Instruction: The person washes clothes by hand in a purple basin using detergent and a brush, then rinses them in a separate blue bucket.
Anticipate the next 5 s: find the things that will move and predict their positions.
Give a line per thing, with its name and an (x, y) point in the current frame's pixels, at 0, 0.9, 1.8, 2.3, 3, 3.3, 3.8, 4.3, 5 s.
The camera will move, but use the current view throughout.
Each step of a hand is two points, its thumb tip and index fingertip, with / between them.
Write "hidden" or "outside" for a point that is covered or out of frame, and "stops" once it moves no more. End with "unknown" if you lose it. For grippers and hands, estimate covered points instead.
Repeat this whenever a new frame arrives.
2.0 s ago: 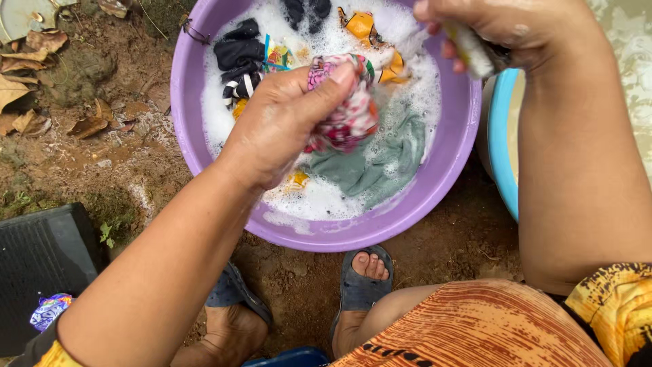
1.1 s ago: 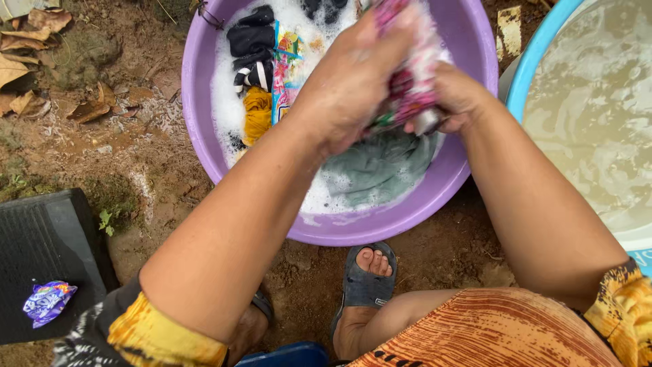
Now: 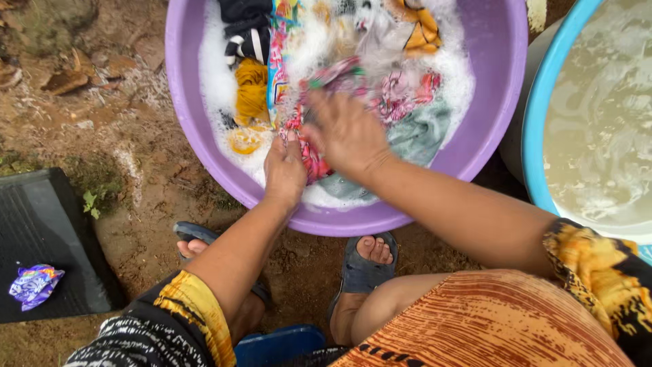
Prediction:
pink floral garment: (341, 107) (433, 29) (361, 103) (375, 104) (353, 102) (330, 104) (359, 114) (350, 119) (412, 59)
dark scrubbing brush: (316, 108) hidden (371, 12) (360, 23) (340, 45) (329, 57) stops
left hand: (294, 135)/(302, 135) (413, 26)/(448, 32) (342, 148)/(326, 144) (367, 111)/(353, 95) (345, 108)/(337, 113) (291, 57)/(334, 76) (343, 83)/(361, 103) (326, 126)/(317, 125) (428, 6)/outside
right hand: (318, 108)/(333, 67) (416, 23)/(415, 6) outside/(367, 4) (380, 72)/(382, 67) (385, 69)/(385, 68) (318, 94)/(323, 79) (355, 25)/(373, 59) (361, 132)/(357, 106) outside

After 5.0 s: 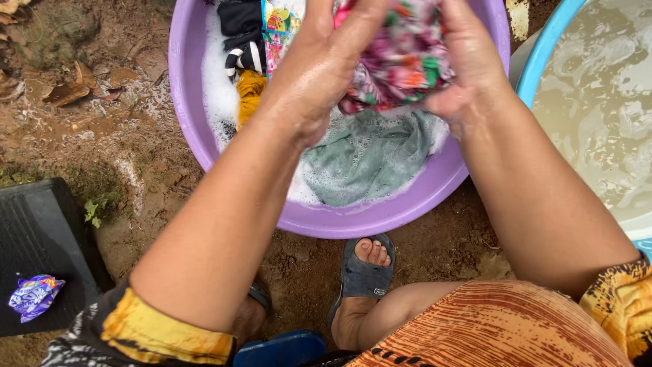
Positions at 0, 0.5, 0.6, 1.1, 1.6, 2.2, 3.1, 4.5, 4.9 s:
pink floral garment: (395, 59) (359, 97) (321, 84) (347, 99) (335, 113) (357, 70) (382, 91) (318, 72) (354, 75)
left hand: (406, 7)/outside (340, 47)/(354, 61) (323, 22)/(339, 40) (328, 116)/(309, 101) (334, 125)/(326, 118) (332, 39)/(343, 48) (367, 102)/(343, 108) (311, 42)/(334, 46) (344, 47)/(363, 59)
right hand: outside/(384, 2) (345, 32)/(356, 48) (313, 80)/(326, 88) (368, 104)/(368, 70) (365, 122)/(369, 118) (361, 12)/(370, 22) (400, 71)/(419, 56) (326, 43)/(336, 50) (333, 67)/(327, 61)

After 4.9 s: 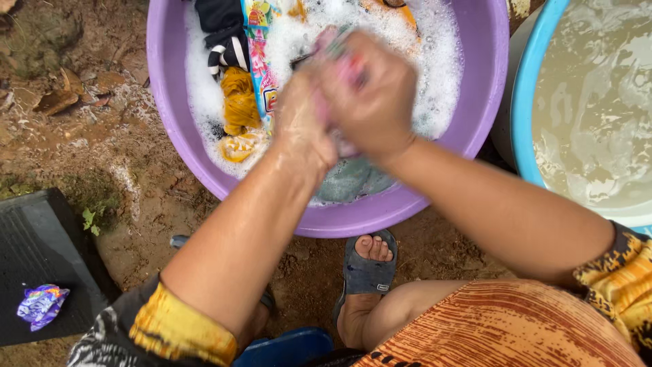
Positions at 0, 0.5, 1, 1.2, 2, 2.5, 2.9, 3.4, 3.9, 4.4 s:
pink floral garment: (341, 76) (344, 101) (365, 97) (379, 63) (324, 100) (356, 99) (364, 81) (382, 43) (358, 93) (354, 127)
left hand: (331, 46)/(352, 58) (336, 142)/(327, 119) (372, 105)/(369, 88) (355, 51)/(350, 30) (322, 47)/(339, 62) (342, 141)/(323, 114) (326, 128)/(327, 125) outside (333, 58)/(352, 59) (341, 80)/(358, 85)
right hand: (317, 71)/(311, 64) (367, 139)/(354, 84) (368, 104)/(355, 93) (417, 16)/(368, 33) (311, 95)/(319, 103) (385, 111)/(383, 73) (382, 132)/(386, 127) outside/(364, 8) (333, 31)/(335, 29) (333, 69)/(350, 81)

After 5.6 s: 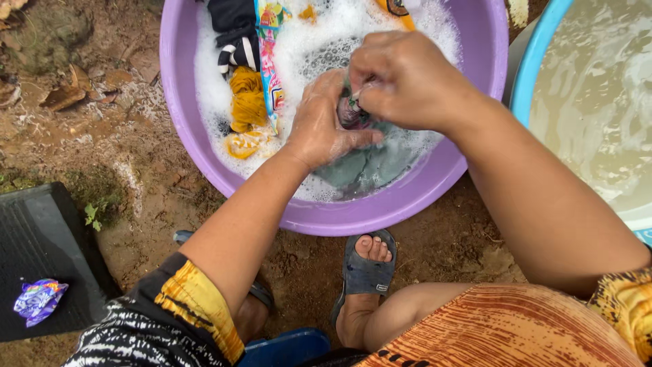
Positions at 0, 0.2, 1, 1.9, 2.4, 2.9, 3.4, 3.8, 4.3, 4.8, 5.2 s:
pink floral garment: (352, 110) (396, 56) (366, 49) outside outside (364, 66) (436, 114) (400, 92) (394, 83) (354, 113) (382, 103)
left hand: (371, 142)/(354, 80) (371, 111)/(371, 69) outside outside outside outside (353, 12)/outside (376, 22)/outside (326, 104)/outside outside (302, 121)/(388, 16)
right hand: (374, 93)/(369, 87) (429, 14)/(419, 1) (395, 66)/(323, 77) (346, 59)/(366, 41) (357, 57)/(392, 29) (481, 161)/outside outside (450, 60)/outside outside (417, 116)/(398, 55) outside

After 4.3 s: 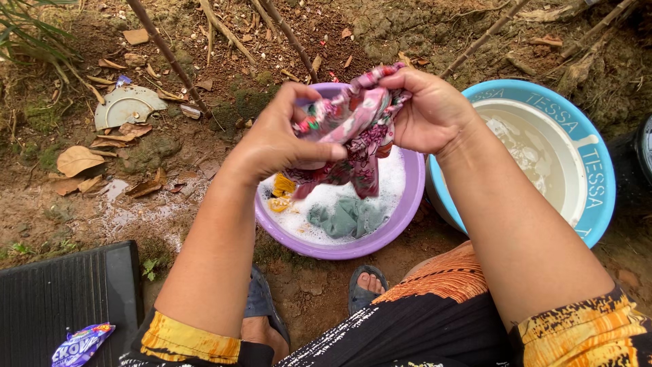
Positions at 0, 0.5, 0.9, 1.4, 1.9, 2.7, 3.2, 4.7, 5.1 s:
pink floral garment: (348, 131) (337, 146) (344, 134) (321, 126) (360, 91) (303, 154) (306, 129) (313, 121) (315, 124)
left hand: (328, 137)/(308, 104) (306, 102)/(328, 101) (326, 120)/(343, 110) (309, 105)/(337, 95) (284, 124)/(283, 125) (291, 144)/(327, 113) (240, 101)/(323, 85) (285, 82)/(317, 81) (284, 82)/(315, 87)
right hand: (388, 81)/(378, 79) (360, 146)/(353, 136) (372, 95)/(361, 82) (341, 118)/(347, 118) outside/(455, 0) (334, 138)/(329, 128) (332, 124)/(331, 127) (365, 91)/(363, 86) (375, 80)/(377, 88)

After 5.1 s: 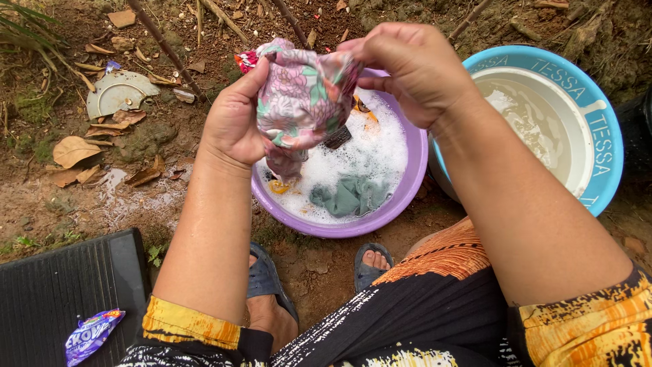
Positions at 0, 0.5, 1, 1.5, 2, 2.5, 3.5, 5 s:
pink floral garment: (304, 102) (328, 121) (347, 118) (355, 110) (509, 104) (495, 130) stops
left hand: (263, 56)/(296, 59) (284, 64)/(265, 72) (329, 100)/(330, 100) (362, 59)/(352, 51) (507, 75)/(497, 67) (459, 82)/(453, 84) (352, 214)/(340, 176) (306, 149)/(301, 100)
right hand: (360, 46)/(363, 55) (368, 25)/(364, 33) (368, 36)/(372, 32) (377, 108)/(374, 98) unknown

